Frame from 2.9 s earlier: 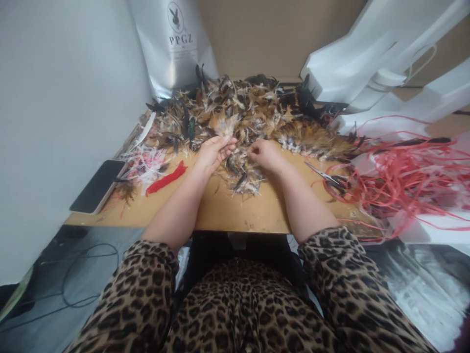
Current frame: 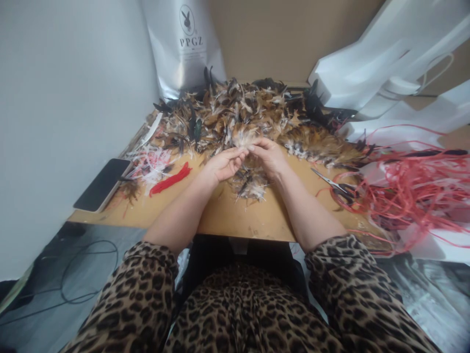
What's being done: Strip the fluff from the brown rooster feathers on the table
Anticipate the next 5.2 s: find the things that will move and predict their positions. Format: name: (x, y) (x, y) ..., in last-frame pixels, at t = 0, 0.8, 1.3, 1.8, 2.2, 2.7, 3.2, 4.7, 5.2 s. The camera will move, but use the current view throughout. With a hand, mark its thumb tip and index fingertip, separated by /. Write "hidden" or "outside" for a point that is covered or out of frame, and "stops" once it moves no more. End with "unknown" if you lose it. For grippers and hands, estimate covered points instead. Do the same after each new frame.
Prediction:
bunch of brown rooster feathers: (242, 138) (244, 138) (244, 135) (229, 129) (230, 130) (234, 135) (241, 138) (242, 139) (238, 139)
left hand: (243, 151)/(245, 149) (247, 150)/(245, 152) (249, 152)/(248, 156) (236, 137)/(235, 143) (237, 138)/(235, 144) (240, 146)/(240, 148) (246, 151)/(245, 154) stops
right hand: (247, 147)/(250, 145) (247, 144)/(252, 146) (245, 144)/(250, 148) (248, 167)/(249, 169) (252, 166)/(252, 168) (250, 147)/(254, 147) (248, 147)/(251, 146) (249, 144)/(252, 147) (252, 141)/(256, 146)

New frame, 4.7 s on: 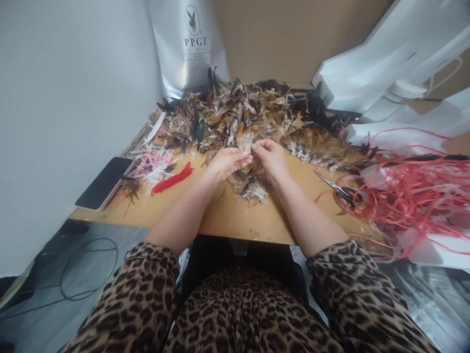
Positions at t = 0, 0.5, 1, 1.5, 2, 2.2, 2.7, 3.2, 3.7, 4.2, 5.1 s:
bunch of brown rooster feathers: (245, 140) (241, 140) (243, 139) (245, 140) (246, 141) (247, 141) (248, 138) (250, 139) (252, 139) (227, 126) (242, 139)
left hand: (249, 153)/(248, 155) (246, 153)/(245, 154) (247, 153)/(247, 154) (249, 154)/(249, 156) (250, 155)/(251, 158) (251, 156)/(250, 160) (250, 161)/(253, 165) (250, 162)/(253, 164) (252, 160)/(253, 162) (236, 134)/(233, 140) (247, 152)/(244, 155)
right hand: (252, 145)/(255, 148) (255, 142)/(259, 147) (248, 149)/(252, 150) (250, 147)/(255, 151) (249, 148)/(254, 152) (248, 150)/(254, 154) (248, 153)/(259, 159) (246, 154)/(250, 156) (247, 153)/(249, 152) (247, 163)/(248, 164) (247, 166)/(250, 166)

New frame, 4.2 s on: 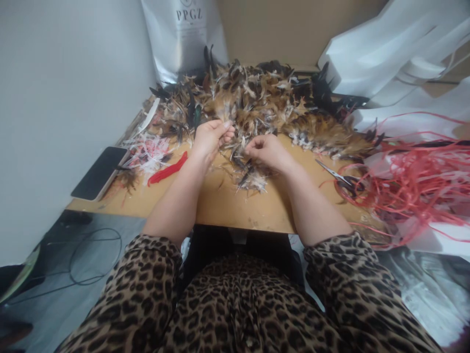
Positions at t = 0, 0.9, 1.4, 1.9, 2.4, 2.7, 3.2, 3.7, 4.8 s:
bunch of brown rooster feathers: (225, 111) (240, 125) (237, 117) (241, 117) (242, 122) (244, 123) (228, 115) (227, 114) (241, 125)
dark brown rooster feather: hidden (246, 153) (248, 133) (252, 124) hidden hidden hidden hidden hidden
dark-tipped rooster feather: hidden hidden hidden hidden hidden hidden hidden (241, 161) (254, 128)
left hand: (234, 120)/(232, 126) (246, 140)/(243, 143) (243, 129)/(241, 134) (247, 129)/(244, 134) (247, 137)/(247, 140) (250, 138)/(247, 143) (238, 125)/(234, 131) (236, 121)/(231, 128) (249, 140)/(246, 144)
right hand: (246, 152)/(247, 153) (246, 154)/(249, 155) (246, 136)/(250, 137) (250, 125)/(252, 133) (246, 131)/(254, 138) (247, 134)/(253, 138) (243, 144)/(248, 147) (242, 164)/(246, 164) (246, 134)/(253, 138)

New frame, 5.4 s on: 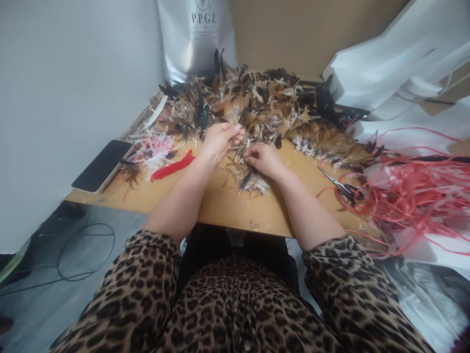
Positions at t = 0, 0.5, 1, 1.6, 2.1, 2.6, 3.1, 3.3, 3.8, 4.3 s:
bunch of brown rooster feathers: (236, 115) (236, 115) (236, 116) (245, 125) (247, 124) (248, 126) (249, 126) (241, 119) (238, 117) (236, 115)
left hand: (243, 124)/(238, 131) (244, 124)/(241, 130) (245, 125)/(241, 132) (253, 141)/(253, 140) (257, 137)/(253, 140) (253, 139)/(253, 143) (254, 142)/(252, 145) (248, 131)/(246, 137) (247, 129)/(243, 134) (245, 126)/(240, 131)

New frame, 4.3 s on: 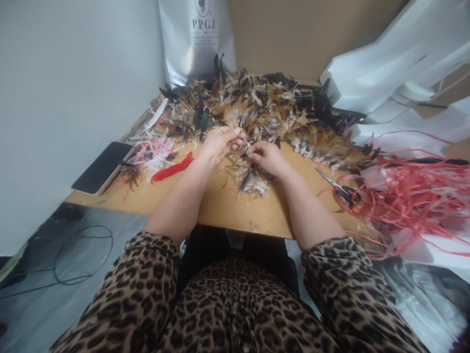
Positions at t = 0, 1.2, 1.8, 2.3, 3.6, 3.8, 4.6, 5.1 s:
bunch of brown rooster feathers: (236, 118) (246, 130) (245, 128) (246, 128) (235, 119) (237, 120) (241, 121) (247, 127)
left hand: (244, 128)/(240, 133) (252, 145)/(252, 146) (250, 140)/(249, 142) (253, 142)/(249, 145) (241, 130)/(239, 133) (241, 131)/(241, 132) (246, 131)/(245, 134) (253, 139)/(250, 143)
right hand: (250, 155)/(247, 155) (262, 127)/(266, 136) (253, 134)/(256, 138) (251, 136)/(256, 141) (260, 139)/(256, 141) (258, 140)/(254, 141) (257, 128)/(258, 139) (253, 137)/(259, 143)

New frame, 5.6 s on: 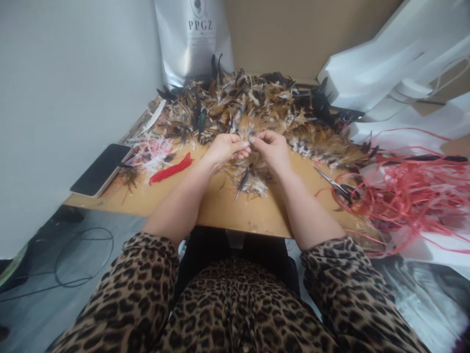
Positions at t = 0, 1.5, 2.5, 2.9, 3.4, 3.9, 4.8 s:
bunch of brown rooster feathers: (245, 128) (247, 132) (245, 126) (245, 126) (246, 128) (251, 126) (231, 114)
left hand: (251, 142)/(247, 147) (246, 150)/(244, 154) (249, 137)/(245, 142) (250, 140)/(248, 145) (251, 144)/(248, 148) (248, 147)/(250, 148) (237, 125)/(234, 132)
right hand: (249, 138)/(254, 143) (255, 151)/(253, 151) (250, 136)/(254, 141) (249, 135)/(255, 141) (249, 137)/(255, 143) (244, 139)/(249, 141) (255, 152)/(253, 153)

